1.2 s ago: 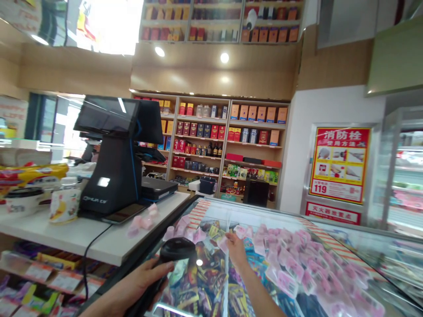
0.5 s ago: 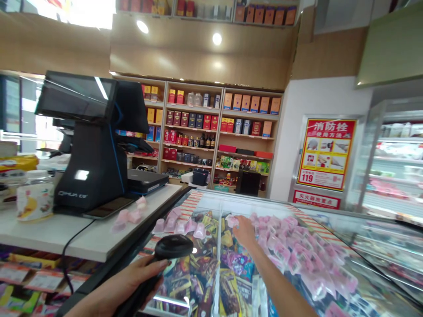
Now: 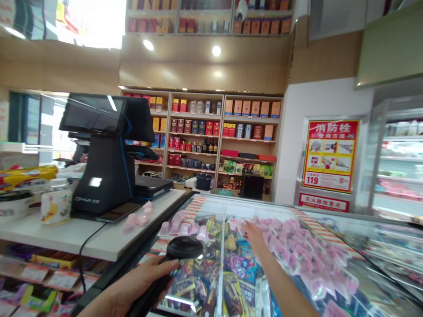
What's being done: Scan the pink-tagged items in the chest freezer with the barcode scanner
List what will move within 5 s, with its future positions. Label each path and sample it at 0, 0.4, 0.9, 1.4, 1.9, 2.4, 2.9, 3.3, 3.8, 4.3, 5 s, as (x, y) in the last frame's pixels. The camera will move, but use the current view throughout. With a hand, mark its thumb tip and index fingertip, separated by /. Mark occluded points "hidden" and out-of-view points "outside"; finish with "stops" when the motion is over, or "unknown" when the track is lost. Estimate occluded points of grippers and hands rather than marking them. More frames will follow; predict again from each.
black handheld barcode scanner: (171, 265) (175, 264) (178, 260) (166, 251) (166, 249) (178, 255) (189, 259) (185, 259) (157, 256) (167, 261) (191, 263)
pink jelly cup: (242, 228) (226, 229) (220, 228) (209, 228) (198, 227) hidden hidden hidden hidden hidden hidden
pink jelly cup: hidden hidden hidden hidden (233, 222) (227, 229) (228, 225) (227, 228) (197, 230) hidden hidden
left hand: (180, 258)/(174, 270) (182, 258)/(177, 270) (180, 256)/(177, 267) (179, 241)/(176, 253) (177, 241)/(173, 254) (187, 248)/(181, 260) (198, 250)/(193, 260) (194, 250)/(189, 261) (165, 249)/(164, 262) (176, 255)/(173, 266) (201, 254)/(195, 265)
right hand: (243, 226)/(241, 225) (231, 225)/(231, 224) (226, 224)/(224, 222) unknown

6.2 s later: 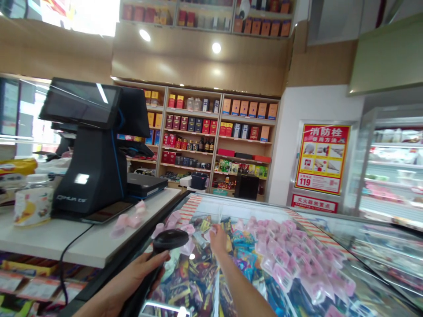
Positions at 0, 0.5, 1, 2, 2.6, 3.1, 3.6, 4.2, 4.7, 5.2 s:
black handheld barcode scanner: (157, 259) (173, 260) (173, 261) (174, 261) (193, 265) (199, 284) (199, 289) (172, 271) (184, 279) (202, 288)
pink jelly cup: hidden hidden (235, 227) (221, 237) hidden hidden hidden hidden hidden hidden
pink jelly cup: hidden hidden hidden hidden hidden (280, 269) (242, 239) (221, 241) hidden hidden
left hand: (171, 250)/(167, 264) (184, 254)/(182, 265) unknown
right hand: (213, 232)/(212, 226) (230, 224)/(230, 217) (236, 225)/(232, 221) (225, 234)/(224, 228) (253, 243)/(251, 233) (284, 266)/(281, 266) (248, 239)/(247, 243) (227, 240)/(226, 243) (230, 238)/(228, 235) (261, 247)/(258, 243)

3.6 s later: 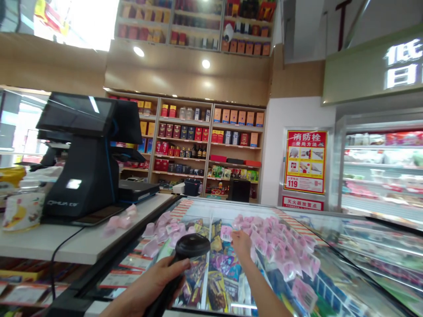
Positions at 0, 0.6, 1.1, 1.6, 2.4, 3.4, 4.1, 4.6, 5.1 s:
black handheld barcode scanner: (180, 263) (158, 253) (168, 258) (184, 265) (161, 259) (193, 271) (190, 271) (165, 262) (155, 261)
pink jelly cup: (227, 233) (207, 237) hidden hidden hidden hidden hidden hidden hidden
pink jelly cup: hidden hidden hidden (243, 242) (210, 235) (188, 239) hidden hidden hidden
pink jelly cup: hidden hidden hidden hidden hidden (254, 238) (229, 234) (212, 240) (190, 237)
left hand: (191, 258)/(187, 271) (172, 245)/(168, 257) (183, 251)/(177, 265) (196, 257)/(190, 271) (175, 253)/(170, 267) (204, 266)/(198, 278) (201, 265)/(195, 279) (180, 252)/(174, 268) (170, 254)/(166, 267)
right hand: (232, 233)/(231, 236) (213, 235)/(212, 238) (216, 233)/(214, 230) (242, 238)/(240, 236) (216, 228)/(213, 225) (262, 239)/(258, 238) (233, 225)/(230, 220) (217, 233)/(213, 229) (195, 228)/(192, 229)

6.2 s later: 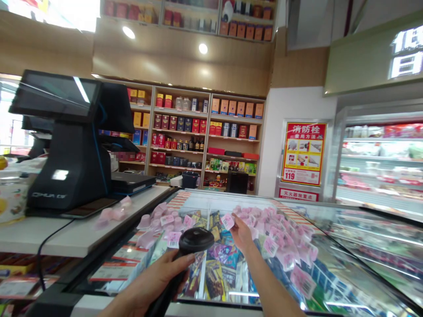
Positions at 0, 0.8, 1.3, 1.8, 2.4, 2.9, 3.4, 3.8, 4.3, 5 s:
black handheld barcode scanner: (184, 259) (156, 257) (168, 259) (189, 263) (193, 264) (179, 258) (176, 255) (149, 253) (177, 253) (185, 236)
pink jelly cup: (228, 222) (201, 229) hidden hidden hidden hidden hidden hidden hidden hidden
pink jelly cup: hidden hidden hidden (247, 228) (216, 232) hidden hidden hidden hidden hidden
pink jelly cup: hidden hidden hidden hidden hidden (219, 232) (220, 232) (191, 221) hidden hidden
left hand: (195, 253)/(190, 266) (170, 248)/(164, 265) (181, 251)/(176, 265) (202, 256)/(196, 270) (207, 258)/(201, 271) (193, 252)/(187, 267) (188, 247)/(183, 261) (162, 246)/(160, 259) (186, 249)/(183, 263) (194, 232)/(190, 245)
right hand: (235, 217)/(233, 215) (206, 224)/(204, 220) (220, 221)/(222, 212) (248, 235)/(246, 225) (235, 229)/(234, 227) (218, 242)/(217, 223) (218, 239)/(219, 222) (190, 220)/(198, 216) (257, 247)/(260, 229) (252, 231)/(259, 218)

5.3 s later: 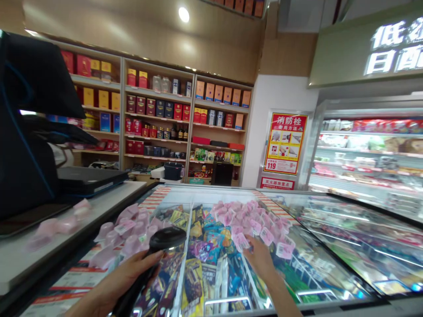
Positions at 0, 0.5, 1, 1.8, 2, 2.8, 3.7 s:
black handheld barcode scanner: (153, 259) (146, 264) (158, 261) (131, 260) (141, 261) (152, 273) (134, 259)
pink jelly cup: (241, 240) (204, 234) (199, 226) (177, 223) (177, 223) (177, 223) hidden
pink jelly cup: hidden hidden hidden hidden hidden (207, 228) (173, 221)
left hand: (165, 251)/(161, 267) (162, 254)/(155, 270) (173, 252)/(165, 267) (147, 253)/(146, 268) (155, 254)/(153, 268) (167, 270)/(164, 288) (150, 257)/(143, 272)
right hand: (245, 251)/(242, 236) (208, 242)/(209, 229) (202, 232)/(203, 221) (196, 228)/(197, 217) (230, 225)/(229, 217) (217, 223)/(213, 222) (199, 217)/(199, 208)

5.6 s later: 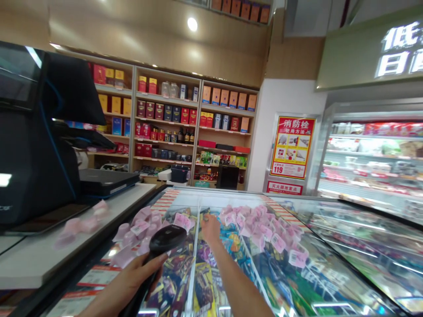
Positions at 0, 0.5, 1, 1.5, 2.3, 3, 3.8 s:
black handheld barcode scanner: (155, 258) (161, 262) (162, 268) (147, 266) (172, 264) (156, 264) (170, 261)
pink jelly cup: (229, 218) (223, 225) (214, 230) (186, 229) hidden hidden hidden
pink jelly cup: hidden hidden hidden hidden (235, 228) (208, 229) (192, 223)
left hand: (168, 254)/(162, 272) (175, 256)/(172, 273) (177, 263)/(171, 277) (164, 259)/(155, 280) (188, 260)/(180, 275) (169, 255)/(165, 271) (192, 257)/(188, 268)
right hand: (206, 221)/(205, 216) (228, 220)/(224, 220) (219, 225)/(216, 224) (192, 226)/(189, 224) (234, 231)/(233, 224) (210, 233)/(213, 218) (216, 237)/(216, 216)

